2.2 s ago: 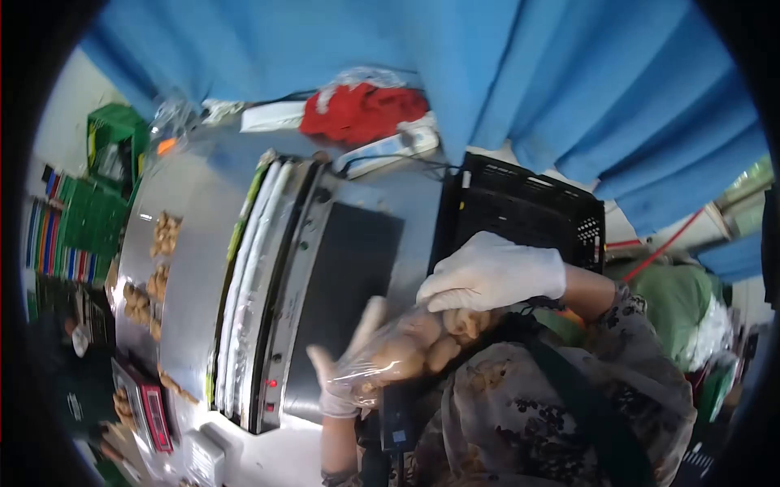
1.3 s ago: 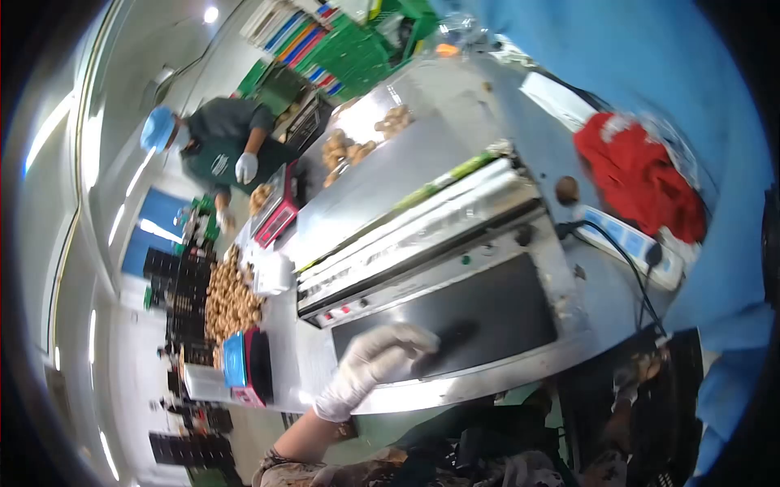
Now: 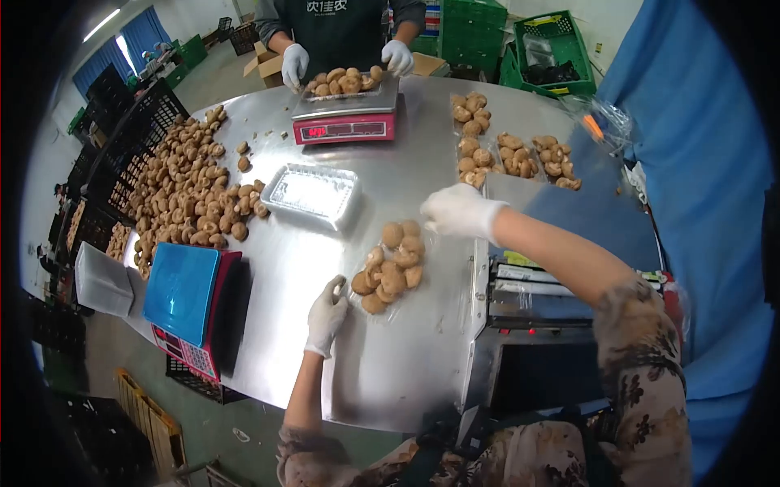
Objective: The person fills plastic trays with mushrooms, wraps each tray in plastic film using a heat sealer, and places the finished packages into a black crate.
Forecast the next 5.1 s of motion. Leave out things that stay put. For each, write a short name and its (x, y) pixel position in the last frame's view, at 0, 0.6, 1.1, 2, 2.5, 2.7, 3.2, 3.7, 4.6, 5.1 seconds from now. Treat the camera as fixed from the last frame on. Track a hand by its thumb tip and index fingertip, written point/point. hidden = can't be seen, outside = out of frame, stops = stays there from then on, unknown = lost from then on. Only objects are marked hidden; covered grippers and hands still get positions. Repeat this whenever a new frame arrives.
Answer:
clear tray of mushrooms: (389, 265) (380, 258) (538, 202) (584, 237) stops
clear plastic wrap film: (536, 302) (536, 302) (536, 302) (569, 295) (618, 213) (558, 216) (565, 216) (598, 319) (595, 359) (595, 358)
brown mushroom: hidden hidden hidden hidden hidden hidden hidden hidden (623, 206) (595, 192)
left hand: (345, 297)/(341, 286) (342, 308)/(336, 310) (495, 224)/(486, 220) (547, 298)/(532, 302) (582, 146)/(593, 146) (559, 177)/(553, 178) (567, 175)/(566, 170) (601, 335)/(610, 320) (613, 234)/(615, 204) (595, 200)/(597, 185)
right hand: (437, 225)/(439, 219) (435, 226)/(435, 221) (603, 218)/(603, 224) (652, 302)/(650, 311) (729, 236)/(722, 241) (641, 203)/(630, 201) (641, 201)/(633, 197) (717, 308)/(712, 303) (730, 370)/(725, 382) (731, 375)/(726, 387)

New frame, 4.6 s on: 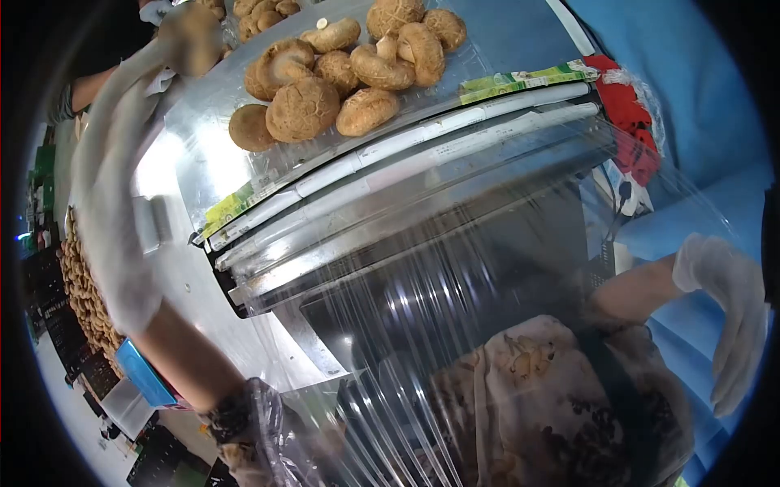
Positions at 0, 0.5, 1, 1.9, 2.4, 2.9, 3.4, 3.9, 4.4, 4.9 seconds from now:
clear tray of mushrooms: (347, 73) (347, 73) (347, 73) (347, 73) (347, 73) (347, 73) (347, 73) (350, 72) (351, 68) (438, 233)
clear plastic wrap film: (451, 292) (452, 290) (458, 292) (463, 355) outside (320, 54) (332, 68) (343, 90) (357, 83) (420, 199)
brown mushroom: (193, 39) (230, 24) (264, 66) hidden hidden hidden hidden hidden hidden hidden
left hand: (176, 165)/(171, 65) (235, 38)/(232, 8) (256, 78)/(257, 45) (339, 444)/(342, 418) outside (191, 47)/(228, 35) (196, 60)/(238, 63) (195, 146)/(219, 153) (195, 119)/(225, 131) (263, 315)/(292, 296)

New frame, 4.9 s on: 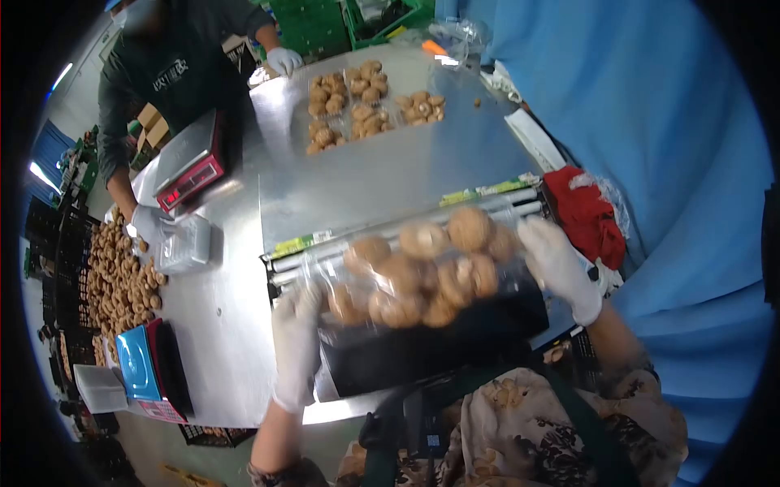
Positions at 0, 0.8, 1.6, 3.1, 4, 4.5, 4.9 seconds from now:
clear tray of mushrooms: (420, 274) (438, 318) (477, 405) (565, 370) hidden hidden hidden
clear tray of mushrooms: (324, 135) (324, 135) (324, 135) (324, 135) (325, 143) (287, 160) (278, 169)
clear plastic wrap film: (414, 262) (376, 284) stops
left hand: (317, 280)/(332, 286) (338, 323)/(337, 332) (467, 386)/(477, 374) (534, 400)/(532, 388) (313, 146)/(312, 151) (271, 171)/(273, 175) (235, 171)/(237, 172)
right hand: (517, 227)/(521, 250) (508, 267)/(514, 269) (574, 392)/(555, 379) (567, 378)/(557, 381) (339, 126)/(348, 132) (321, 145)/(330, 147) (314, 156)/(323, 162)

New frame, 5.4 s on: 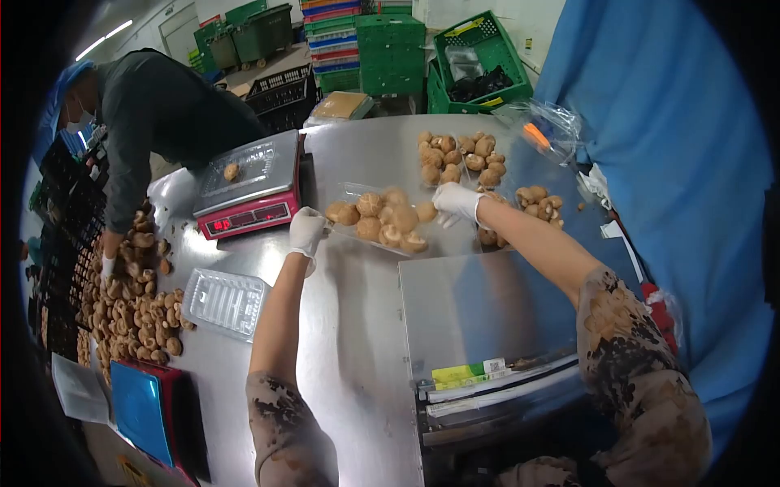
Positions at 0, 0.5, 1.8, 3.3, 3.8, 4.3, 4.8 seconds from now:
clear tray of mushrooms: (381, 219) (510, 251) (588, 325) (589, 317) (610, 423) (581, 435) (591, 468)
clear plastic wrap film: (506, 412) (506, 412) (571, 405) (545, 309) (573, 399) (556, 383) (556, 383)
left hand: (323, 219)/(323, 217) (430, 280)/(423, 285) (477, 464)/(481, 469) (480, 310)/(480, 322) (511, 433)/(509, 431) (469, 454)/(464, 459) (548, 461)/(552, 462)
right hand: (436, 207)/(432, 208) (561, 215)/(546, 216) (659, 374)/(663, 385) (623, 286)/(618, 291) (649, 369)/(642, 377) (628, 377)/(628, 386) (591, 446)/(590, 431)

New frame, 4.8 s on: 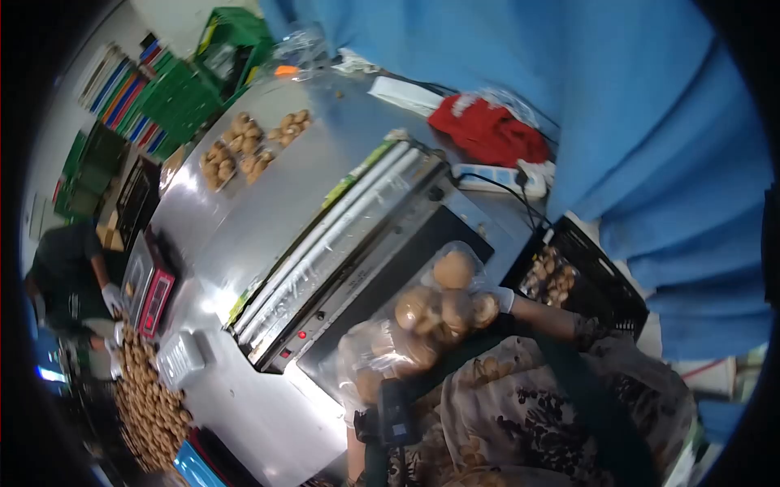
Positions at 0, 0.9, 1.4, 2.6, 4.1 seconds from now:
clear tray of mushrooms: (420, 326) (592, 305) (572, 306) hidden hidden
clear tray of mushrooms: (256, 164) (256, 164) (256, 164) (256, 164) (214, 178)
left hand: (355, 337)/(368, 335) (526, 323)/(523, 328) (502, 350)/(500, 353) (230, 191)/(233, 195) (200, 207)/(211, 205)
right hand: (437, 296)/(423, 282) (609, 323)/(603, 319) (580, 327)/(577, 328) (272, 144)/(281, 147) (226, 137)/(231, 136)

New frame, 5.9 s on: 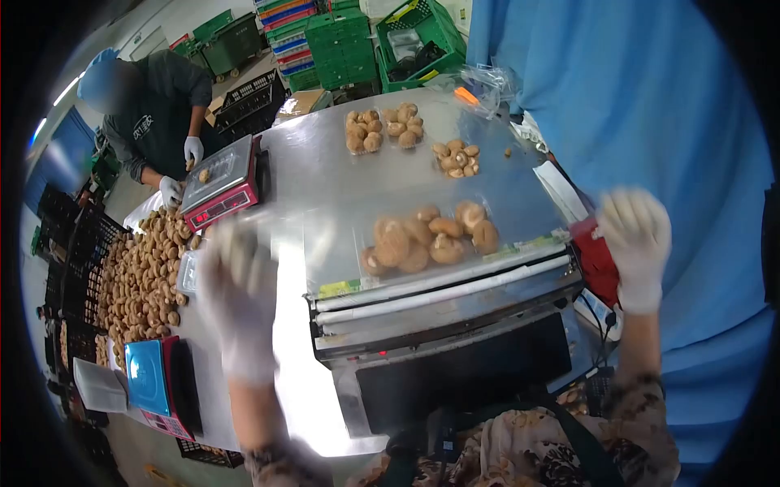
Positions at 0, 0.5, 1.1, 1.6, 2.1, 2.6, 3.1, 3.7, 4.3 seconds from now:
clear tray of mushrooms: (429, 239) (429, 239) (426, 233) (461, 374) (453, 365) (483, 412) (562, 458) (576, 468) (583, 457)
clear plastic wrap film: (439, 243) (424, 239) (424, 243) (450, 331) (447, 298) (447, 298) (447, 298) hidden hidden
left hand: (199, 253)/(225, 253) (364, 207)/(371, 217) (333, 232)/(349, 247) (375, 370)/(393, 381) (358, 362)/(356, 367) (439, 409)/(447, 402) (543, 433)/(542, 431) (529, 464)/(519, 463) (568, 457)/(568, 445)
right hand: (632, 204)/(622, 202) (479, 183)/(476, 199) (504, 198)/(503, 211) (538, 333)/(537, 347) (543, 305)/(547, 311) (518, 419)/(507, 406) (591, 439)/(589, 435) (579, 482)/(569, 482) (582, 449)/(581, 447)

